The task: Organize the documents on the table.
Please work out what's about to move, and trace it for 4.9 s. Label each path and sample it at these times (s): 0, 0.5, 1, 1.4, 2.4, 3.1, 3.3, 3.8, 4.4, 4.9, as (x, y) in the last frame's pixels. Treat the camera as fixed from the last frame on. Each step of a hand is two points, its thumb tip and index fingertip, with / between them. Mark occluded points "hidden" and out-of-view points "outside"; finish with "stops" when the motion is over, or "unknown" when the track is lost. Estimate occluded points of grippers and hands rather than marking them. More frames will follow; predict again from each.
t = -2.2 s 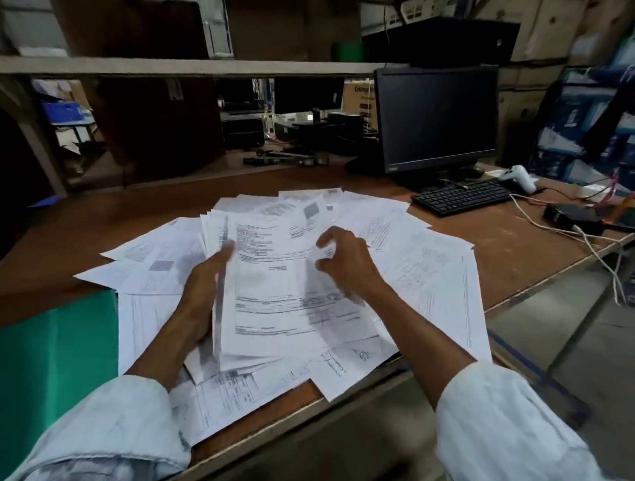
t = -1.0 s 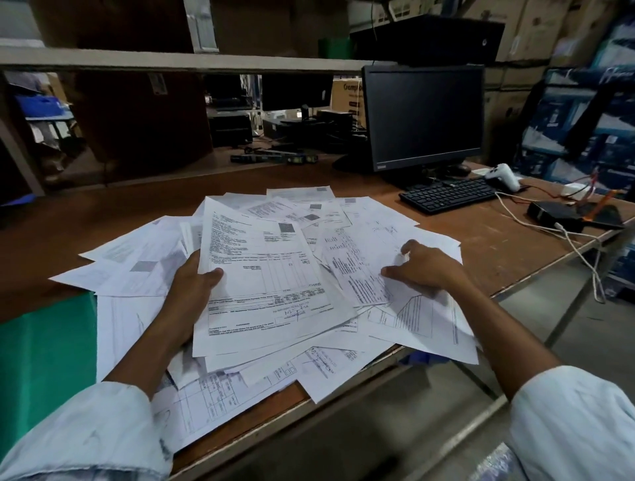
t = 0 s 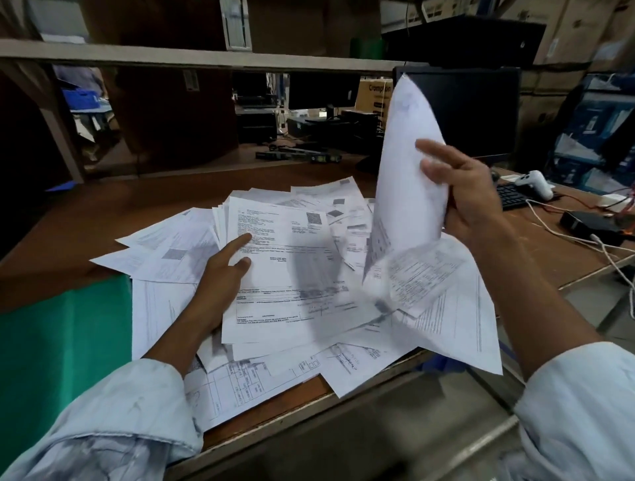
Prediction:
stack of printed documents: (293, 286) (289, 290) (293, 282) (282, 282) (276, 278) (277, 278) (277, 276) (288, 279) (294, 287) (293, 279)
printed waybill sheet: (407, 183) (292, 276) (292, 269) (280, 269) (274, 265) (275, 265) (275, 262) (288, 269) hidden hidden
printed invoice sheet: hidden hidden (350, 242) (348, 246) (392, 259) (389, 259) (390, 253) (395, 156) (294, 268) (292, 262)
left hand: (246, 256)/(252, 232) (242, 236)/(256, 240) (252, 264)/(241, 239) (247, 260)/(234, 236) (245, 257)/(231, 234) (246, 257)/(233, 234) (247, 259)/(235, 234) (261, 263)/(252, 231) (252, 264)/(252, 245) (245, 262)/(238, 236)
right hand: (420, 168)/(417, 149) (322, 259)/(328, 253) (330, 224)/(332, 212) (320, 235)/(324, 223) (396, 258)/(416, 251) (395, 264)/(429, 240) (417, 257)/(432, 237) (419, 161)/(417, 138) (325, 256)/(328, 239) (380, 284)/(396, 262)

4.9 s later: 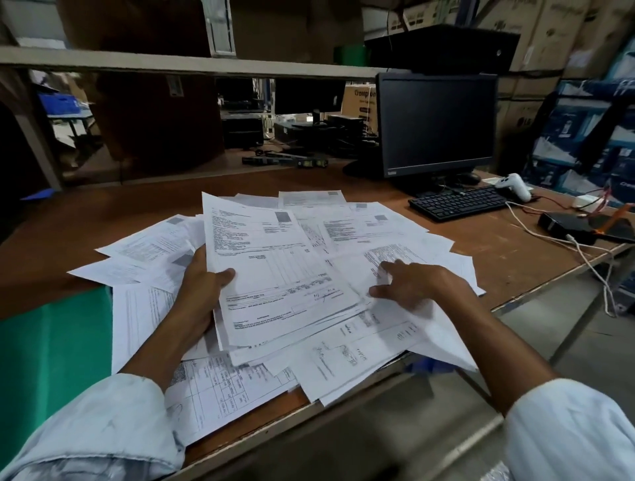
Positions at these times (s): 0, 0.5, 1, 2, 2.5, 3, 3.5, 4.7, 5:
stack of printed documents: (280, 285) (273, 291) (274, 295) (275, 293) (276, 297) (277, 291) (278, 292) (281, 297) (282, 296)
printed invoice sheet: hidden (391, 282) (390, 272) (340, 165) (291, 280) (277, 275) (278, 276) (268, 315) hidden
printed invoice sheet: hidden hidden hidden (402, 275) (402, 275) (385, 275) (394, 276) (291, 256) (280, 266)
left hand: (230, 269)/(223, 242) (232, 269)/(222, 243) (239, 262)/(224, 227) (245, 274)/(238, 241) (240, 254)/(238, 240) (234, 273)/(214, 225) (233, 274)/(237, 237) (227, 238)/(239, 240) (241, 273)/(241, 250)
right hand: (366, 288)/(382, 265) (401, 272)/(396, 248) (387, 259)/(413, 251) (390, 176)/(392, 147) (314, 273)/(315, 246) (351, 241)/(374, 235) (390, 276)/(403, 247) (327, 260)/(318, 242) (316, 259)/(304, 247)

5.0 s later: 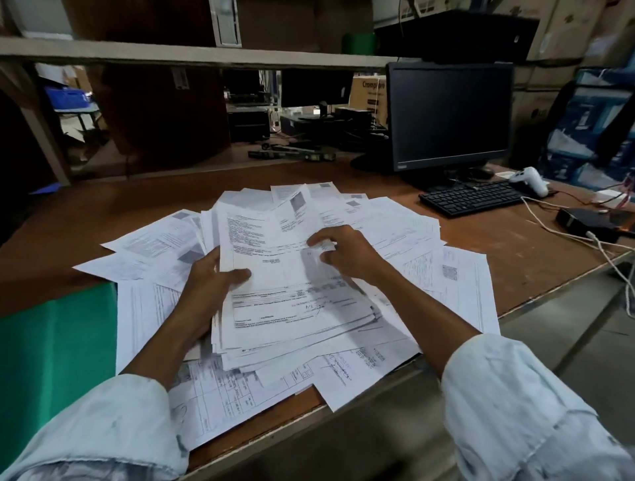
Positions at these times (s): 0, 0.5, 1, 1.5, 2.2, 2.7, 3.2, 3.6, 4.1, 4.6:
printed invoice sheet: hidden (376, 248) (386, 249) (380, 250) (380, 252) (402, 251) (409, 232) (300, 264) (280, 266) (284, 278)
left hand: (247, 271)/(246, 247) (245, 273)/(241, 233) (246, 274)/(244, 236) (246, 274)/(246, 235) (247, 273)/(247, 234) (247, 274)/(247, 234) (245, 274)/(248, 244) (216, 231)/(247, 243) (244, 270)/(237, 245) (249, 271)/(221, 223)
right hand: (323, 256)/(310, 243) (387, 263)/(396, 269) (420, 257)/(435, 264) (394, 255)/(419, 252) (402, 260)/(428, 239) (436, 231)/(435, 228) (428, 185)/(418, 175) (334, 262)/(321, 254) (376, 236)/(388, 230) (371, 253)/(395, 244)

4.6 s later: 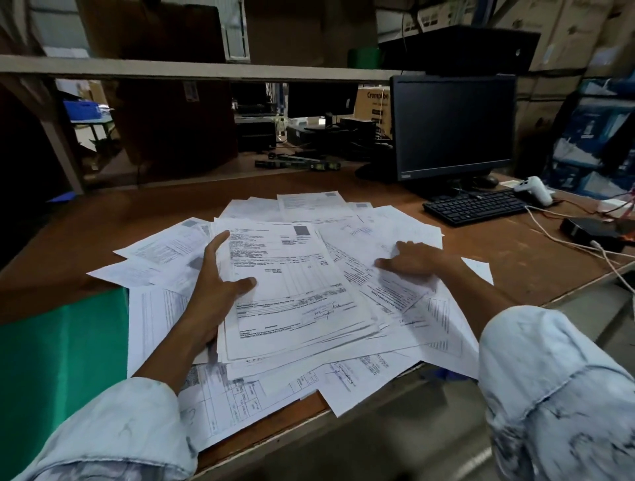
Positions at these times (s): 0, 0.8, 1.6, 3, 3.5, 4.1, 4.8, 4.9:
printed invoice sheet: (290, 285) (290, 284) (290, 284) (261, 322) hidden hidden hidden hidden
printed waybill sheet: (382, 263) (367, 257) (354, 256) (317, 255) (289, 284) (289, 279) hidden hidden
printed invoice sheet: hidden hidden hidden hidden (371, 273) (378, 241) (292, 285) (289, 284)
left hand: (255, 278)/(230, 231) (257, 278)/(235, 231) (257, 277)/(237, 232) (242, 258)/(253, 256) (242, 271)/(238, 248) (246, 268)/(249, 250) (254, 272)/(258, 261) (251, 282)/(254, 263)
right hand: (375, 260)/(399, 252) (366, 229)/(381, 246) (368, 266)/(391, 260) (347, 256)/(337, 241) (366, 258)/(393, 245) (391, 214)/(385, 208) (313, 266)/(316, 254) (317, 258)/(323, 246)

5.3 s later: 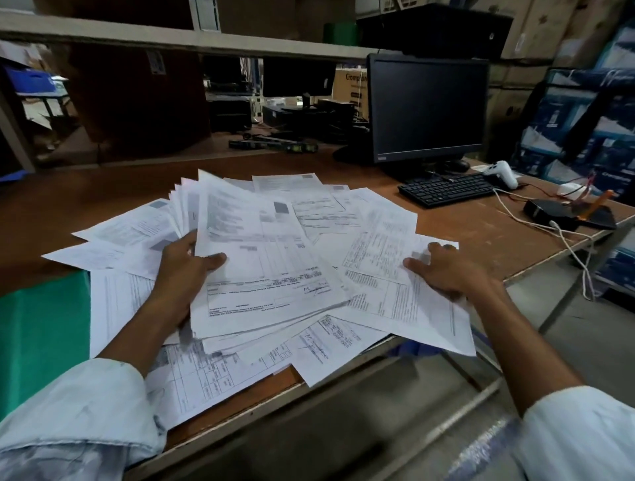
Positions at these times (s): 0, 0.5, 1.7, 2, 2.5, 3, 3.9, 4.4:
stack of printed documents: (260, 270) (267, 268) (266, 276) (271, 277) (265, 275) stops
printed form with QR code: (402, 288) (410, 283) (371, 220) (278, 257) (268, 257) (277, 260) (268, 261) (269, 262)
printed form sheet: hidden hidden hidden (385, 232) (369, 242) (368, 253) (380, 230) (366, 121)
left hand: (225, 253)/(222, 230) (231, 252)/(226, 226) (233, 261)/(229, 234) (206, 225)/(228, 235) (229, 256)/(222, 232) stops
right hand: (405, 258)/(430, 247) (408, 274)/(417, 240) (367, 216)/(361, 194) (310, 242)/(310, 228) (367, 245)/(404, 231) (363, 252)/(401, 244) (416, 232)/(403, 231) (406, 131)/(404, 102)

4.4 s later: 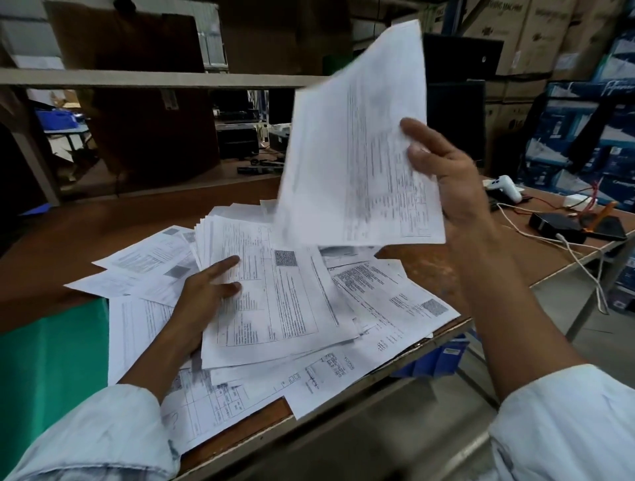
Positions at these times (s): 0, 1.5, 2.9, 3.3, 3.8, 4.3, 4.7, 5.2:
printed form sheet: (362, 154) (283, 280) hidden hidden hidden hidden hidden hidden
printed invoice sheet: (372, 303) (380, 289) (279, 284) (278, 282) (278, 288) (279, 288) (238, 293) hidden
printed invoice sheet: hidden hidden (370, 294) (363, 283) (390, 291) (440, 197) (313, 263) (279, 282)
printed white sheet: hidden hidden hidden hidden hidden (380, 307) (375, 301) (370, 295)
left hand: (240, 283)/(242, 257) (240, 278)/(230, 254) (238, 276)/(234, 251) (234, 274)/(227, 248) (231, 276)/(244, 257) (242, 275)/(243, 256) (235, 270)/(245, 261) (242, 284)/(238, 260)
right hand: (402, 158)/(398, 133) (417, 257)/(410, 241) (365, 303)/(413, 282) (370, 306)/(388, 273) (433, 259)/(434, 236) (438, 226)/(458, 182) (343, 256)/(339, 243) (360, 284)/(377, 276)

